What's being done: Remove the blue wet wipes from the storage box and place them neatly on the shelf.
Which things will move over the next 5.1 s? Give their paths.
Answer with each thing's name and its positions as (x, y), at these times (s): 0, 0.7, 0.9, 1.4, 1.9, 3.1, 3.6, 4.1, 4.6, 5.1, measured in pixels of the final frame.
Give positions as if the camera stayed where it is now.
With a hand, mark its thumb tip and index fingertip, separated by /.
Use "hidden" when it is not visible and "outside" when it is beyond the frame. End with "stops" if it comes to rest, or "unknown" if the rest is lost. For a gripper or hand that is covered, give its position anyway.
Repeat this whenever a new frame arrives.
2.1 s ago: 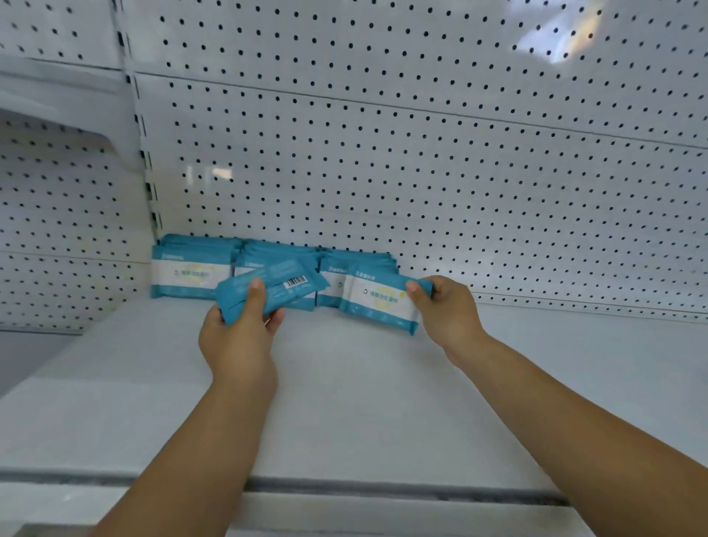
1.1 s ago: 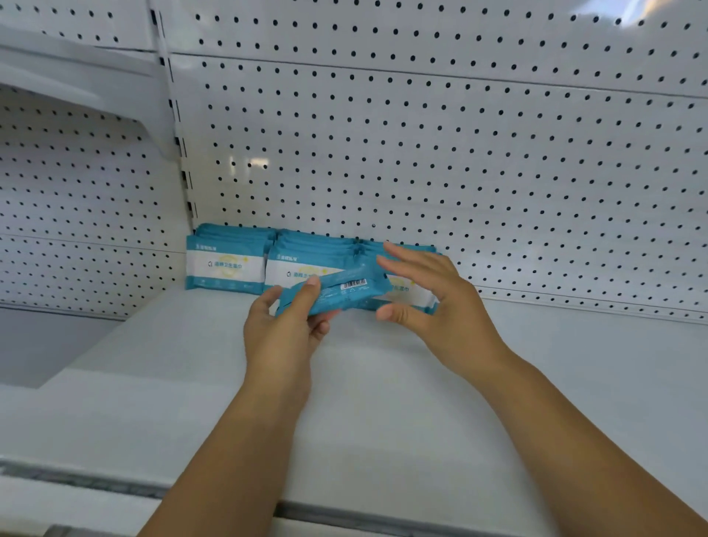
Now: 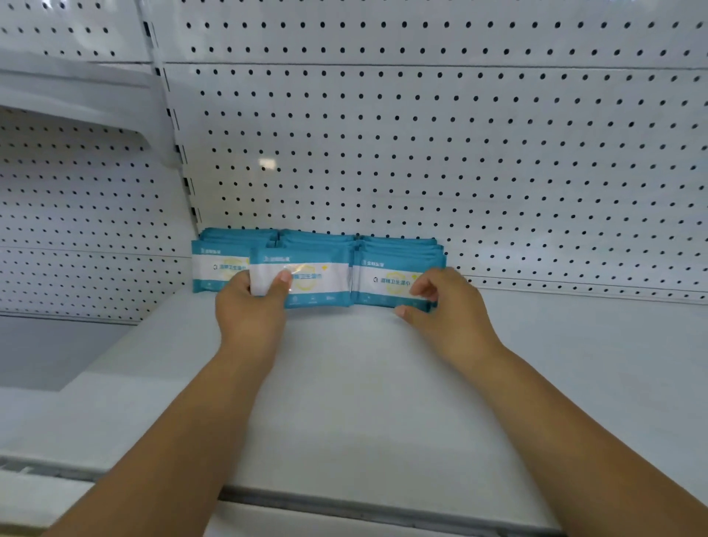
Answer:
left hand: (283, 268)/(277, 269) (302, 273)/(271, 267) (298, 276)/(259, 253) (429, 266)/(405, 234) outside outside outside outside unknown
right hand: (398, 310)/(413, 295) (402, 299)/(438, 271) (402, 294)/(453, 264) (537, 252)/(559, 206) outside outside outside outside unknown

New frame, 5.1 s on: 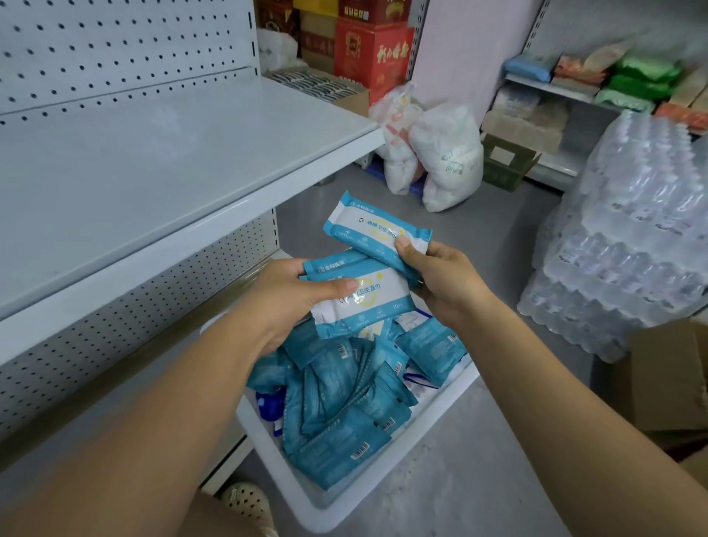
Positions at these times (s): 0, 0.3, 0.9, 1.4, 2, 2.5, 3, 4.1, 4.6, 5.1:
blue wet wipes pack: (377, 231) (328, 195) (11, 155) outside outside outside hidden hidden hidden hidden
blue wet wipes pack: (362, 299) (275, 274) outside hidden hidden hidden hidden hidden hidden outside
blue wet wipes pack: (335, 266) (260, 231) outside hidden hidden hidden hidden hidden hidden hidden
left hand: (358, 291)/(347, 276) (275, 263)/(272, 244) outside unknown
right hand: (396, 242)/(390, 247) (343, 203)/(337, 202) outside outside outside unknown

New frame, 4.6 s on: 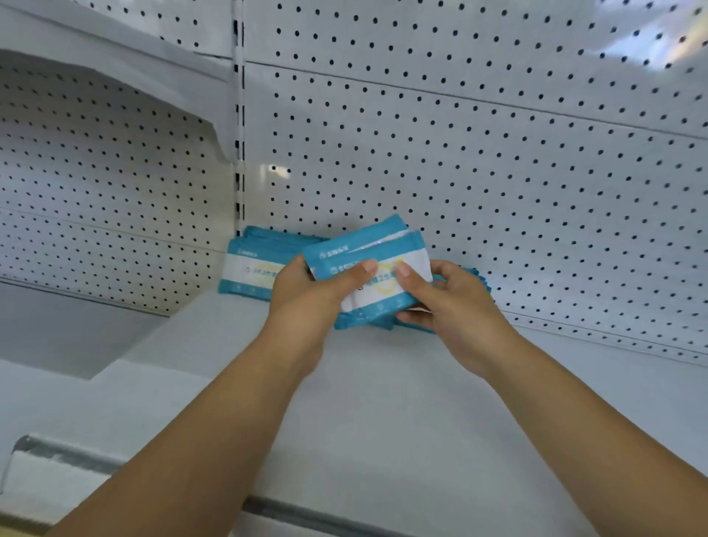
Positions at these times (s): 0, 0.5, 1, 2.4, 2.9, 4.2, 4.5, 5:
blue wet wipes pack: (378, 280) (448, 301) (432, 291) (447, 315) stops
blue wet wipes pack: (354, 246) (386, 298) (376, 290) (373, 282) (371, 318) (361, 300) (356, 295) (356, 295)
left hand: (371, 266)/(356, 250) (413, 304)/(395, 288) (403, 295)/(379, 283) (358, 272)/(358, 268) (373, 310)/(343, 279) (350, 320)/(320, 291) (345, 313)/(307, 282) (352, 313)/(300, 289)
right hand: (399, 266)/(402, 268) (478, 279)/(478, 282) (440, 309)/(451, 292) (473, 293)/(505, 287) (441, 326)/(466, 301) (446, 320)/(479, 307) stops

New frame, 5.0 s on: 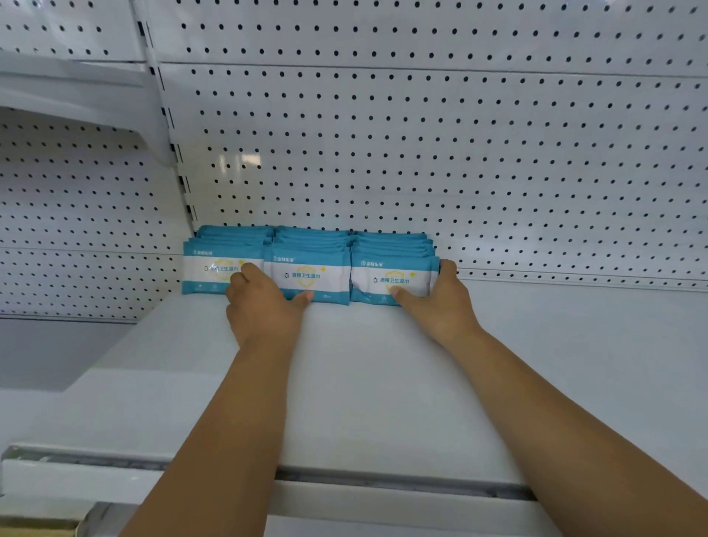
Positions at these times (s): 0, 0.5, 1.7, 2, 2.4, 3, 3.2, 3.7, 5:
left hand: (309, 293)/(257, 278) (352, 288)/(308, 258) outside outside outside outside outside outside outside
right hand: (394, 288)/(425, 271) (451, 279)/(482, 232) outside outside outside outside outside outside outside

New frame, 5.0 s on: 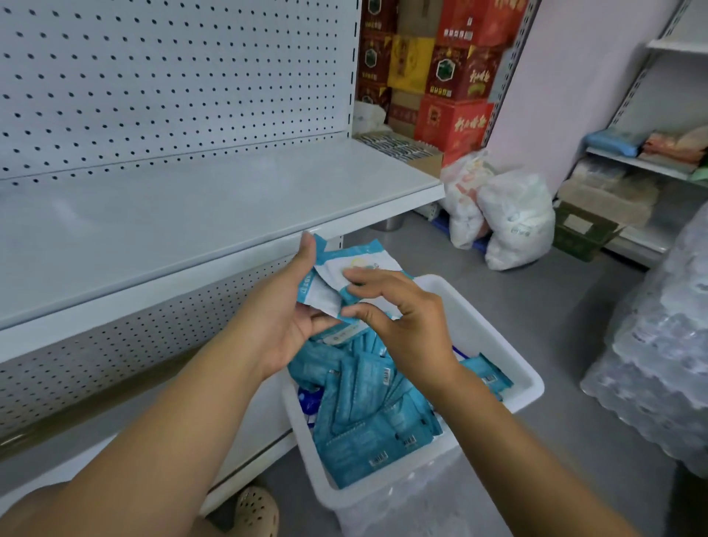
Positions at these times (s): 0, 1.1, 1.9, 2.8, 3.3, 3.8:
blue wet wipes pack: (317, 288) outside outside outside outside hidden
blue wet wipes pack: (360, 275) outside outside outside outside outside
left hand: (316, 241)/(349, 260) outside outside outside outside outside
right hand: (349, 307)/(354, 293) outside/(19, 140) outside outside outside outside

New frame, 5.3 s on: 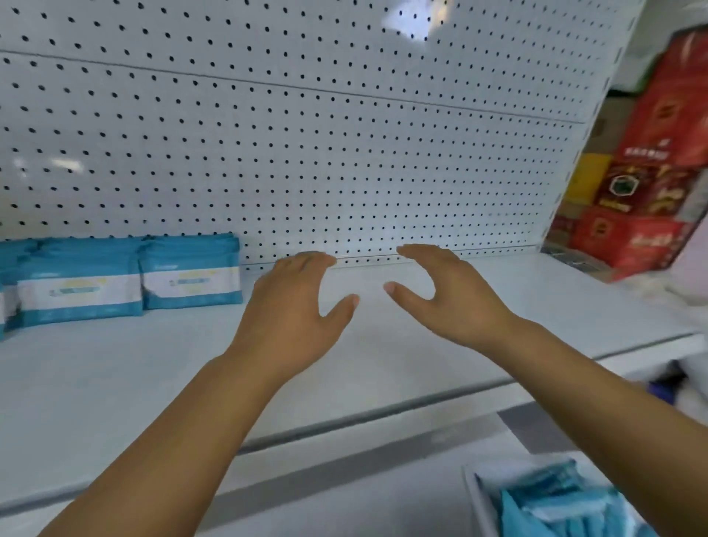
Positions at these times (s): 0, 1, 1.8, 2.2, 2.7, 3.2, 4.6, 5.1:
bunch of blue wet wipes packs: hidden outside outside outside (652, 447) (478, 265) (254, 228) (243, 241)
left hand: (354, 291)/(334, 254) (568, 520)/(558, 487) outside/(524, 482) outside/(532, 497) (649, 448)/(614, 414) (455, 259)/(456, 252) (272, 222)/(276, 216) (197, 222)/(262, 224)
right hand: (388, 282)/(397, 244) outside outside outside (677, 435)/(669, 424) (503, 252)/(500, 255) (275, 229)/(255, 217) (255, 250)/(273, 197)

